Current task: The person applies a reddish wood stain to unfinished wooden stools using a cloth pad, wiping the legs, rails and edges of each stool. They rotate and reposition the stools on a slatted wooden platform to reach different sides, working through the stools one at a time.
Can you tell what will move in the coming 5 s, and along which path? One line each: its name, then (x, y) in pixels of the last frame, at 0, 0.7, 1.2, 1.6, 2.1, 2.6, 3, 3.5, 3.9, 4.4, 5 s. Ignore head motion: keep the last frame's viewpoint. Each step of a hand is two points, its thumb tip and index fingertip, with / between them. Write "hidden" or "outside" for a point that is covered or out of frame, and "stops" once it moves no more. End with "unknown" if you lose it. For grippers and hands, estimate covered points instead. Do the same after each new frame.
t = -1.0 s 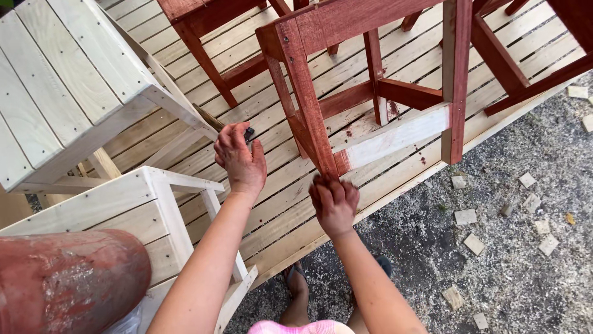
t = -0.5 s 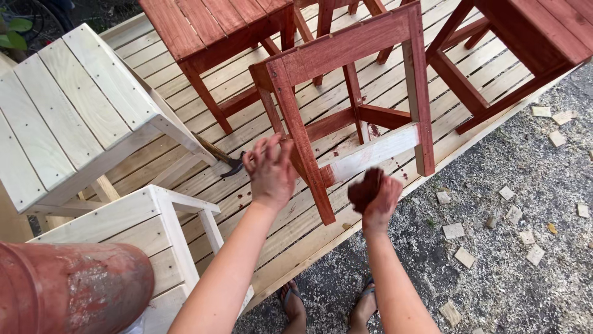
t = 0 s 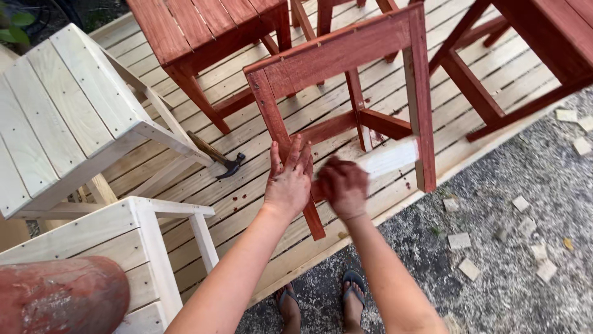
dark red stain-soaked cloth: (335, 178) (325, 188) (408, 158) (338, 177) (373, 174) (398, 168) (368, 169) (413, 147) (391, 163) (380, 128) (389, 82)
left hand: (304, 176)/(306, 152) (310, 135)/(314, 100) (300, 129)/(302, 93) (298, 128)/(300, 94) (304, 129)/(303, 99) (300, 129)/(303, 94) (303, 129)/(303, 94) (302, 131)/(302, 97) (302, 131)/(305, 94) (385, 138)/(375, 119) (398, 58)/(391, 55)
right hand: (322, 179)/(328, 168) (312, 196)/(322, 182) (394, 154)/(408, 153) (325, 188)/(327, 178) (358, 173)/(366, 164) (389, 164)/(400, 160) (352, 171)/(358, 167) (405, 138)/(418, 144) (378, 162)/(385, 160) (398, 129)/(385, 126) (444, 76)/(431, 74)

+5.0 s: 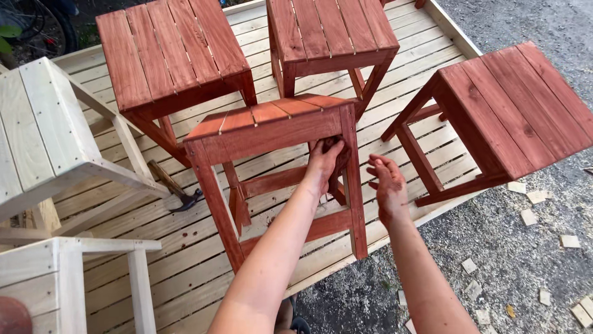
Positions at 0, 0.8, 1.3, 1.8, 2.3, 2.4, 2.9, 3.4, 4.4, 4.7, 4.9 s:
dark red stain-soaked cloth: (335, 156) (308, 141) (321, 145) (319, 139) (326, 150) (323, 163) (323, 166) (325, 177) (308, 174) (312, 167) (315, 177)
left hand: (343, 138)/(341, 132) (329, 139)/(320, 136) (326, 134)/(321, 124) (334, 134)/(325, 123) (336, 149)/(324, 138) (334, 169)/(325, 161) (322, 127)/(324, 131) (343, 182)/(331, 180) (310, 170)/(308, 154) (329, 179)/(325, 181) (349, 166)/(340, 174)
right hand: (379, 162)/(371, 156) (380, 135)/(371, 134) (385, 145)/(377, 141) (389, 146)/(383, 140) (390, 154)/(384, 150) (388, 160)/(382, 155) (405, 156)/(398, 152) (403, 162)/(397, 158) (321, 168)/(314, 157) (321, 151)/(319, 143) (370, 134)/(366, 131)

